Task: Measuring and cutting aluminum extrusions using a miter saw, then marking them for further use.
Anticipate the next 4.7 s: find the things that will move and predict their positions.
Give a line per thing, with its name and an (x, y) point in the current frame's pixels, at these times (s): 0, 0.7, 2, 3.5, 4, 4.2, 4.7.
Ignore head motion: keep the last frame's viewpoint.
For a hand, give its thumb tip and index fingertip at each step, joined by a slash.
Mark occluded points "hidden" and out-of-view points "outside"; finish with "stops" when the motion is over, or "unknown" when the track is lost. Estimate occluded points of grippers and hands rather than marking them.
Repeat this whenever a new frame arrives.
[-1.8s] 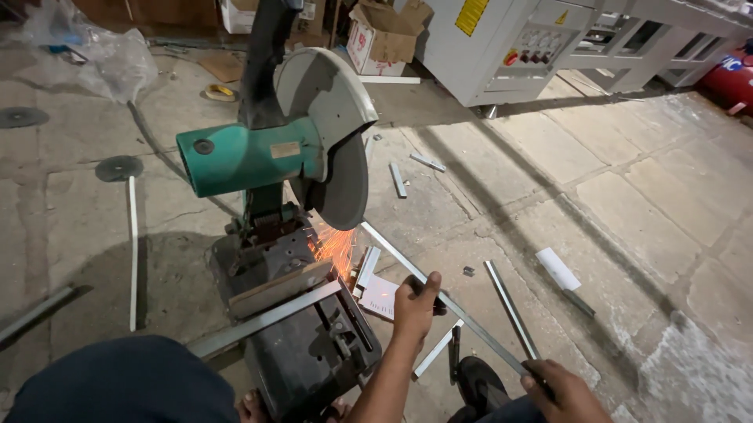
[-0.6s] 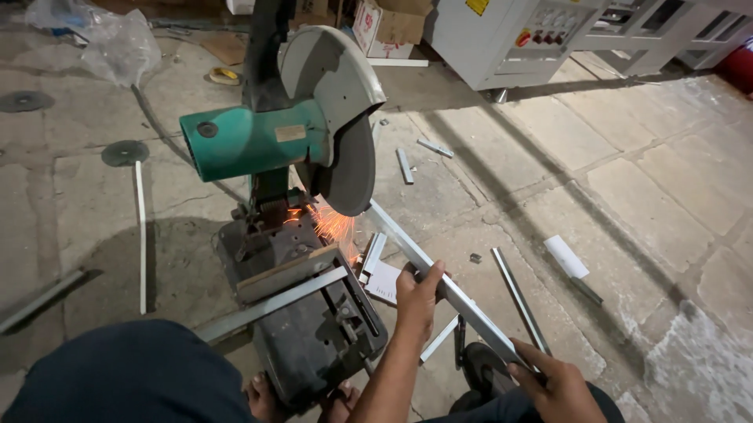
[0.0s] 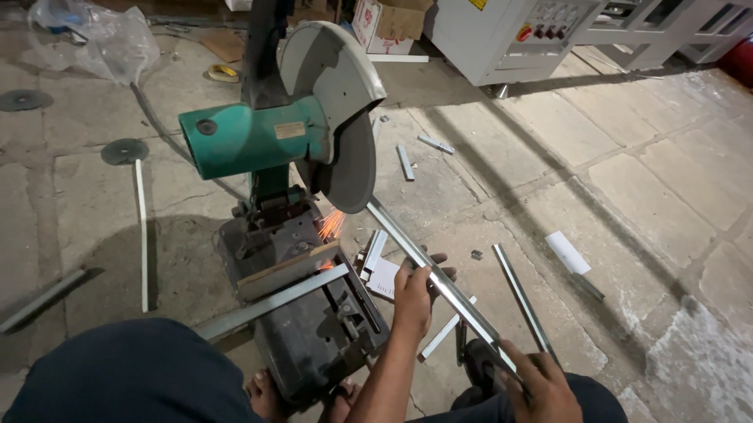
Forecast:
aluminum channel piece: (453, 294) (486, 287) (434, 324) (432, 316) (429, 316) (435, 314) (421, 309)
left hand: (425, 266)/(429, 252) (447, 266)/(440, 254) (406, 267)/(410, 264) (407, 263)/(411, 260) (400, 263)/(404, 263) (406, 261)/(409, 260) (388, 255)/(391, 254)
right hand: (503, 377)/(504, 337) (549, 332)/(533, 333) unknown

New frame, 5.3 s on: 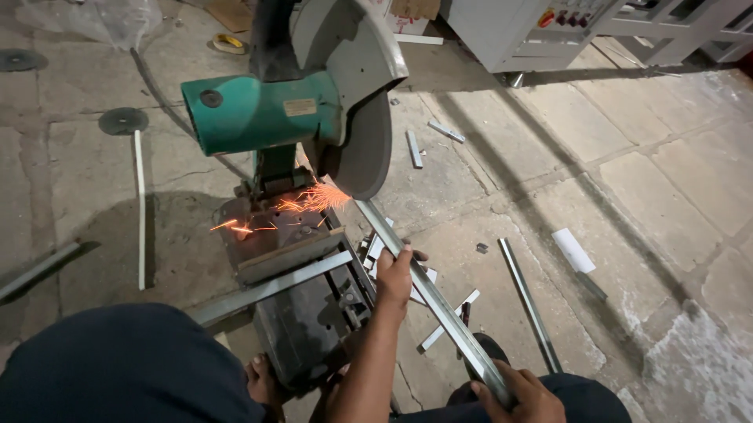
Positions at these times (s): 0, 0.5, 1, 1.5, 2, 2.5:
aluminum channel piece: (435, 302) (431, 298) (432, 295) (423, 296) (527, 319) (623, 317)
left hand: (408, 247)/(411, 244) (410, 250)/(413, 249) (409, 248)/(412, 247) (396, 248)/(401, 251) (443, 272)/(444, 291) (423, 287)/(419, 295)
right hand: (475, 387)/(496, 360) (478, 384)/(489, 363) (477, 377)/(487, 364) (470, 378)/(482, 355) (588, 419)/(606, 400) (641, 400)/(642, 399)

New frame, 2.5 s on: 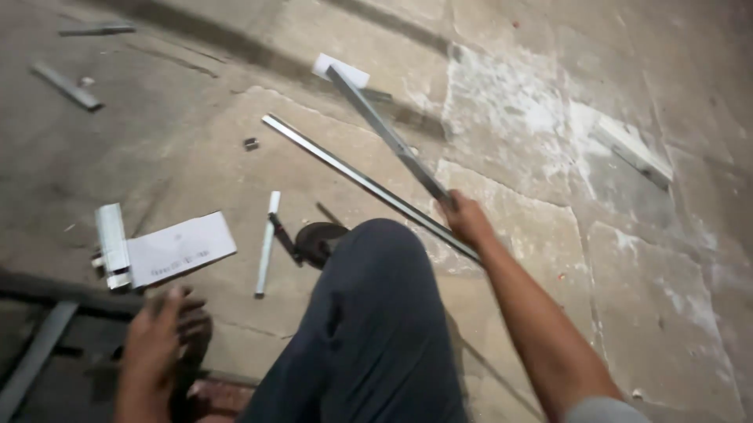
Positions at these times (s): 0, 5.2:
aluminum channel piece: (371, 186) (323, 312)
left hand: (177, 292)/(191, 294) (97, 329)/(123, 314)

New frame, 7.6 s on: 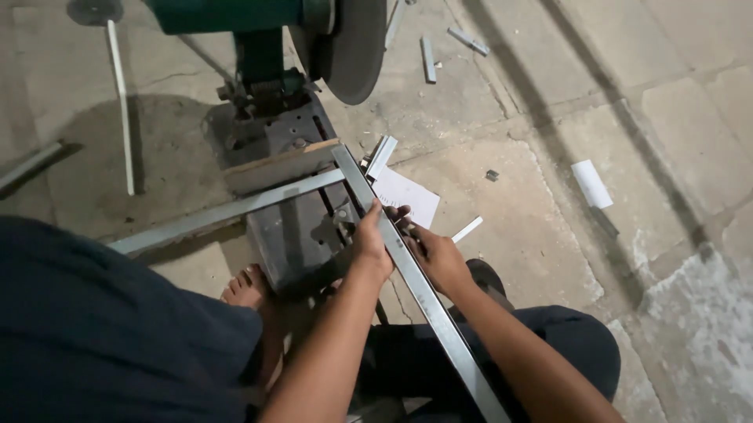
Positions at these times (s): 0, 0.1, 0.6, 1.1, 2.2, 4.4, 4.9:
aluminum channel piece: (418, 282) (419, 285) (427, 279) (419, 257) (443, 259) (508, 255) (534, 265)
black marker pen: (408, 226) (405, 228) (506, 293) (471, 316) (529, 324) hidden hidden
left hand: (375, 200)/(389, 212) (372, 201)/(385, 214) (378, 192)/(391, 203) (382, 191)/(393, 202) (414, 189)/(408, 198) (499, 225)/(507, 246) (425, 249)/(406, 251)
right hand: (409, 240)/(411, 231) (412, 246)/(416, 244) (519, 296)/(493, 264) (453, 291)/(440, 287) (509, 296)/(503, 294) unknown

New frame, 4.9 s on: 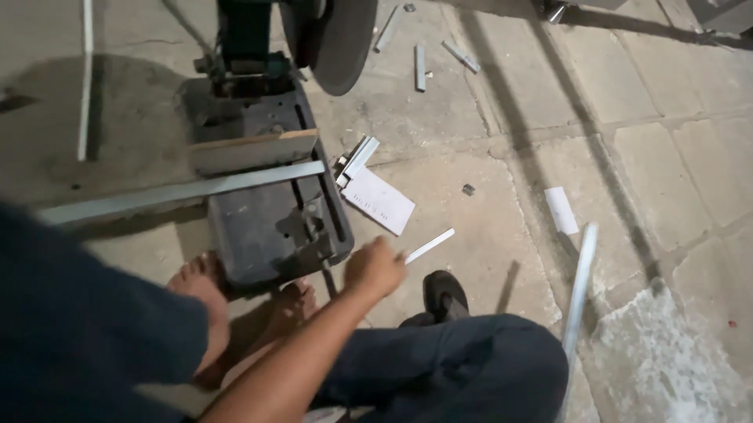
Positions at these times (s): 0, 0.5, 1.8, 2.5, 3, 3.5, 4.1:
black marker pen: hidden hidden (428, 273) (419, 303) (434, 302) (429, 296) (424, 290)
left hand: (407, 258)/(387, 258) (357, 277)/(342, 278) (352, 223)/(370, 248) (369, 275)/(377, 286) (369, 274)/(376, 279) outside (365, 247)/(372, 252)

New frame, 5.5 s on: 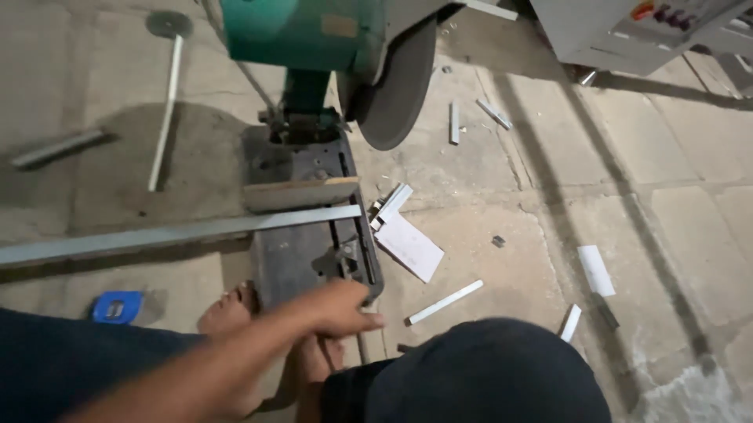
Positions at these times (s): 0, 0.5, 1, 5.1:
long aluminum extrusion: (182, 231) (182, 231) (217, 217) (362, 209)
blue tape measure: (116, 308) (116, 308) (116, 308) (238, 265)
left hand: (379, 325)/(355, 310) (263, 324)/(253, 303) (172, 256)/(168, 250) (247, 271)/(229, 268)

